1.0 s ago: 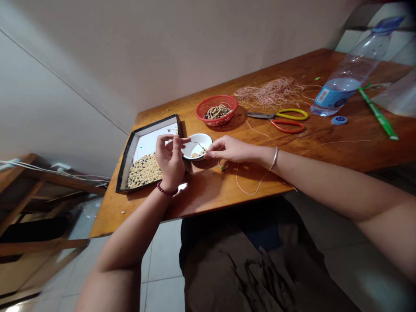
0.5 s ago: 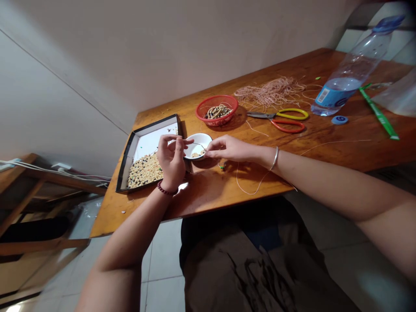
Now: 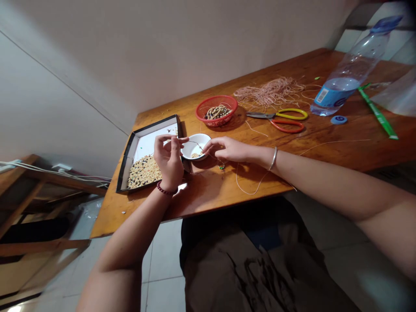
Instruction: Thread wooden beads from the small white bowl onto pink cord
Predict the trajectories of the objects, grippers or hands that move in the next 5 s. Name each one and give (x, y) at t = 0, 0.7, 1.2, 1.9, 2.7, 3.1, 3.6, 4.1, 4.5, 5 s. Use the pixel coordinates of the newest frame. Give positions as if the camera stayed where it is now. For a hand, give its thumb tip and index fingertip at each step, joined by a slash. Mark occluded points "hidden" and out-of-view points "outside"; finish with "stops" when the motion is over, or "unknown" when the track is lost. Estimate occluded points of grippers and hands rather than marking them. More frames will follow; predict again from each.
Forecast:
pink cord strung with beads: (222, 166) (222, 165) (221, 166) (208, 150) (203, 146) (205, 143) (212, 148) (210, 152) (208, 155) (203, 146)
left hand: (176, 138)/(176, 139) (180, 138)/(179, 140) (173, 137)/(173, 140) (187, 162)/(196, 155) (180, 158)/(186, 154) (185, 152)/(188, 149) (197, 162)/(202, 155) (175, 149)/(175, 145) (169, 148)/(168, 146) (140, 146)/(139, 150)
right hand: (215, 158)/(203, 155) (212, 155)/(205, 159) (204, 149)/(208, 156) (199, 143)/(198, 157) (203, 141)/(199, 150) (212, 127)/(208, 134) (209, 165)/(210, 172) (230, 152)/(232, 150) (226, 159)/(229, 160) (220, 144)/(223, 144)

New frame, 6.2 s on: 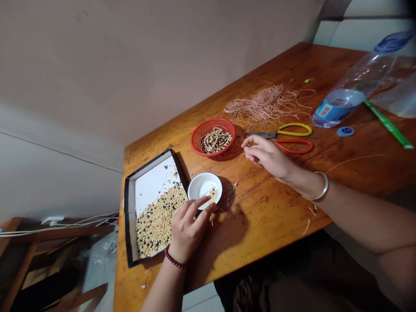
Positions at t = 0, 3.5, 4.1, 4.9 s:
pink cord strung with beads: (231, 193) (227, 229) (231, 219) (237, 204)
left hand: (208, 210)/(214, 205) (217, 227)/(222, 229) (223, 189)/(219, 185) (210, 191)/(206, 191)
right hand: (244, 149)/(245, 147) (413, 172)/(394, 173) (215, 178)/(210, 195) (218, 178)/(224, 181)

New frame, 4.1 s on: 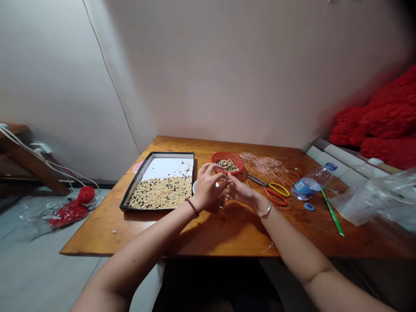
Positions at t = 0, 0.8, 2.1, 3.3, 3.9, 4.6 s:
left hand: (229, 181)/(227, 180) (212, 189)/(207, 190) (182, 181)/(181, 179) (182, 179)/(180, 180) (184, 181)/(180, 181) (205, 174)/(202, 176)
right hand: (228, 173)/(217, 184) (226, 179)/(227, 184) (222, 182)/(223, 186) (216, 186)/(216, 188) stops

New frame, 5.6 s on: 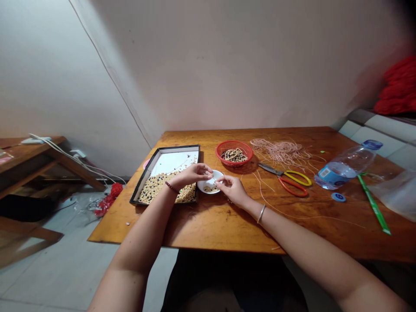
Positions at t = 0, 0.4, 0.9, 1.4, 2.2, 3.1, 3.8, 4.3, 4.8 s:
left hand: (213, 179)/(213, 175) (214, 179)/(214, 177) (215, 176)/(214, 173) (214, 177)/(214, 174) (217, 180)/(215, 178) (216, 182)/(216, 181) (214, 175)/(212, 177) (215, 186)/(216, 182) (216, 185)/(213, 185)
right hand: (215, 183)/(215, 184) (215, 184)/(214, 185) (217, 182)/(217, 183) (216, 182)/(217, 183) (221, 176)/(221, 178) stops

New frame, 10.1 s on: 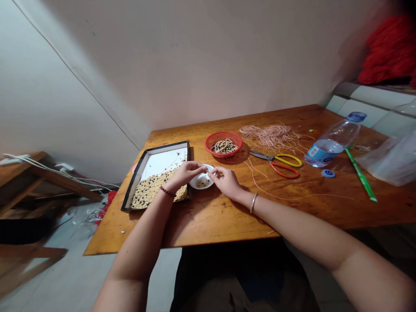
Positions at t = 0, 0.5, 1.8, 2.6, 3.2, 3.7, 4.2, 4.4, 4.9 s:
right hand: (209, 174)/(210, 178) (209, 174)/(209, 176) (212, 170)/(210, 173) (213, 169)/(213, 174) (211, 172)/(212, 177) (211, 171)/(212, 178) (210, 172)/(210, 178) (210, 172)/(210, 178) (216, 165)/(211, 177)

